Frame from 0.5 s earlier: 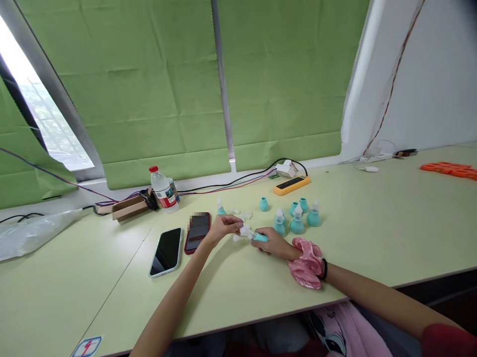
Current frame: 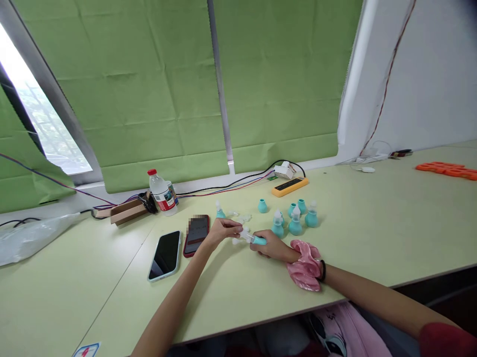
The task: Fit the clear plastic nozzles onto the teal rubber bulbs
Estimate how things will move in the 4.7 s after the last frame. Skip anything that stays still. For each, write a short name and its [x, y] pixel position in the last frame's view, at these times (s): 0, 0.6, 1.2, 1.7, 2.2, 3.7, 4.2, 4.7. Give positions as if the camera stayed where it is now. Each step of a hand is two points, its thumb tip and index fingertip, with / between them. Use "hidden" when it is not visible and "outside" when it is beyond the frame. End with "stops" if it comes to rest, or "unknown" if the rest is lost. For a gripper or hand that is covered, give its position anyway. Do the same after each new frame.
teal rubber bulb: [259, 241] [260, 241] [262, 243] [263, 245] [261, 241] [217, 226] stops
clear plastic nozzle: [247, 236] [248, 236] [249, 237] [249, 237] [251, 229] [216, 216] stops
left hand: [242, 229]/[242, 226] [244, 235]/[245, 231] [244, 233]/[245, 231] [247, 233]/[246, 231] [250, 225]/[252, 226] [239, 242]/[238, 241] [237, 237]/[243, 236] [235, 231]/[240, 230]
right hand: [252, 246]/[254, 247] [253, 246]/[257, 249] [252, 246]/[257, 248] [251, 246]/[258, 248] [249, 237]/[253, 240] [239, 233]/[236, 230] [245, 235]/[239, 229] [248, 238]/[239, 236]

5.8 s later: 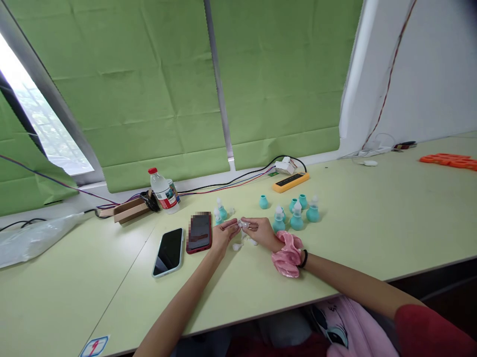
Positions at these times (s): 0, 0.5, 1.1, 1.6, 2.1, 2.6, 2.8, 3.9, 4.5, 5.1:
left hand: [238, 226]/[238, 220] [240, 228]/[238, 219] [239, 226]/[236, 220] [237, 227]/[235, 217] [239, 226]/[227, 211] [241, 225]/[223, 210] [242, 226]/[226, 209] [248, 230]/[244, 222] [249, 230]/[246, 224] [249, 232]/[248, 221]

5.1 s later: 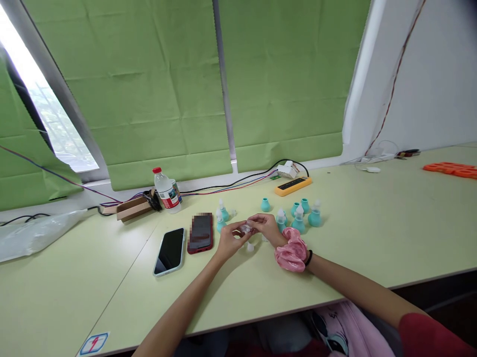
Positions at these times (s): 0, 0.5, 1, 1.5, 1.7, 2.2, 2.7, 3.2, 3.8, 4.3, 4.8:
teal rubber bulb: [265, 205] [265, 205] [265, 205] [265, 205] [265, 205] [265, 205] [253, 210] [254, 211] [256, 227] stops
teal rubber bulb with nozzle: [282, 224] [282, 224] [282, 224] [282, 224] [282, 224] [278, 216] [275, 217] [283, 218] [287, 229] [293, 232] [293, 232]
left hand: [251, 234]/[250, 223] [250, 232]/[250, 224] [249, 232]/[250, 224] [248, 230]/[248, 222] [247, 230]/[245, 222] [247, 230]/[243, 222] [247, 230]/[244, 222] [244, 227]/[242, 221] [242, 222]/[244, 225] [245, 228]/[246, 228] [245, 228]/[245, 228]
right hand: [247, 223]/[248, 222] [247, 224]/[248, 224] [246, 225]/[247, 223] [249, 222]/[246, 219] [253, 219]/[248, 212] [252, 216]/[255, 202] [261, 229]/[261, 235] [253, 214]/[254, 207] [254, 231]/[250, 225] [256, 231]/[254, 228] [255, 231]/[253, 230]

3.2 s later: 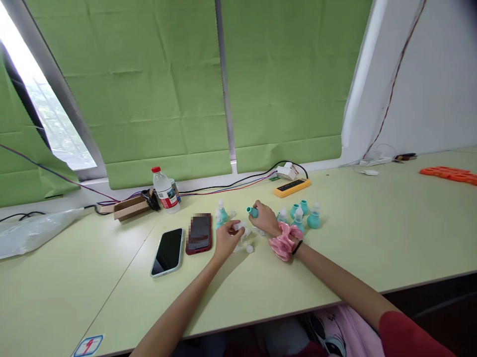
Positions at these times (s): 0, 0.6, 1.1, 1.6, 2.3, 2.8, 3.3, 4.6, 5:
teal rubber bulb: [253, 212] [256, 228] [257, 230] [257, 231] [258, 231] [261, 236] [263, 223] [260, 227] [260, 230]
teal rubber bulb with nozzle: [282, 219] [286, 231] [293, 233] stops
clear plastic nozzle: [240, 226] [242, 227] [246, 230] [246, 230] [245, 230] [246, 232] [252, 214] [246, 226] [244, 230]
left hand: [243, 228]/[241, 222] [241, 223]/[243, 226] [244, 229]/[245, 229] [244, 229]/[244, 229] [248, 232]/[246, 230] [250, 236]/[250, 233] [242, 232]/[244, 229] [238, 225]/[239, 233] [236, 222]/[235, 234]
right hand: [252, 215]/[253, 208] [253, 232]/[249, 226] [255, 232]/[252, 229] [254, 232]/[252, 231] [252, 237]/[251, 236] [249, 247]/[248, 245] [253, 219]/[253, 225] [253, 230]/[252, 227] [252, 234]/[250, 230]

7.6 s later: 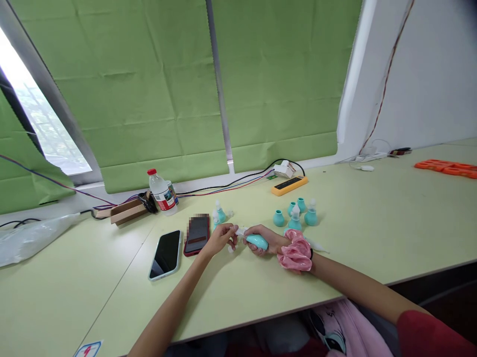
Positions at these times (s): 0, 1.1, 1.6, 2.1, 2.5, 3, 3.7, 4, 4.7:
teal rubber bulb: [256, 241] [256, 214] stops
clear plastic nozzle: [241, 233] [252, 209] [256, 205] stops
clear plastic nozzle: hidden hidden hidden hidden hidden hidden [257, 230] [256, 230] [249, 222]
left hand: [238, 226]/[239, 237] [234, 240]/[243, 235] [243, 241]/[245, 240] [239, 236]/[241, 236] [239, 236]/[241, 236] [239, 239]/[242, 240] [241, 236]/[245, 234] [241, 237]/[245, 235] [243, 232]/[242, 230]
right hand: [246, 233]/[246, 244] [253, 213]/[250, 208] [257, 218]/[258, 201] [256, 222]/[251, 217] [259, 228]/[258, 225] [257, 228]/[252, 229] [260, 233]/[252, 225] [259, 233]/[255, 225] [246, 226]/[246, 226]

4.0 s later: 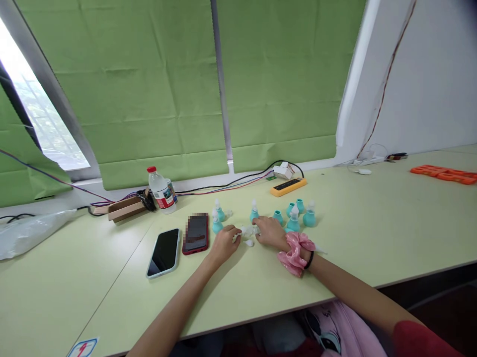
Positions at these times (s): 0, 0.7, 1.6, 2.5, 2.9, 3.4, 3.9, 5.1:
clear plastic nozzle: [255, 230] [248, 222] [245, 228] [245, 229] [245, 229] [247, 227] [247, 229] [242, 225]
left hand: [239, 236]/[243, 234] [242, 232]/[241, 230] [243, 233]/[243, 230] [242, 230]/[243, 225] [242, 231]/[245, 226] [242, 239]/[247, 222] [241, 238]/[249, 223] [241, 228]/[248, 233]
right hand: [258, 233]/[253, 225] [245, 226]/[245, 225] [243, 228]/[243, 230] [245, 225]/[241, 229] [246, 223]/[241, 227] [247, 219]/[245, 225] [247, 219]/[246, 226] [243, 226]/[235, 222]

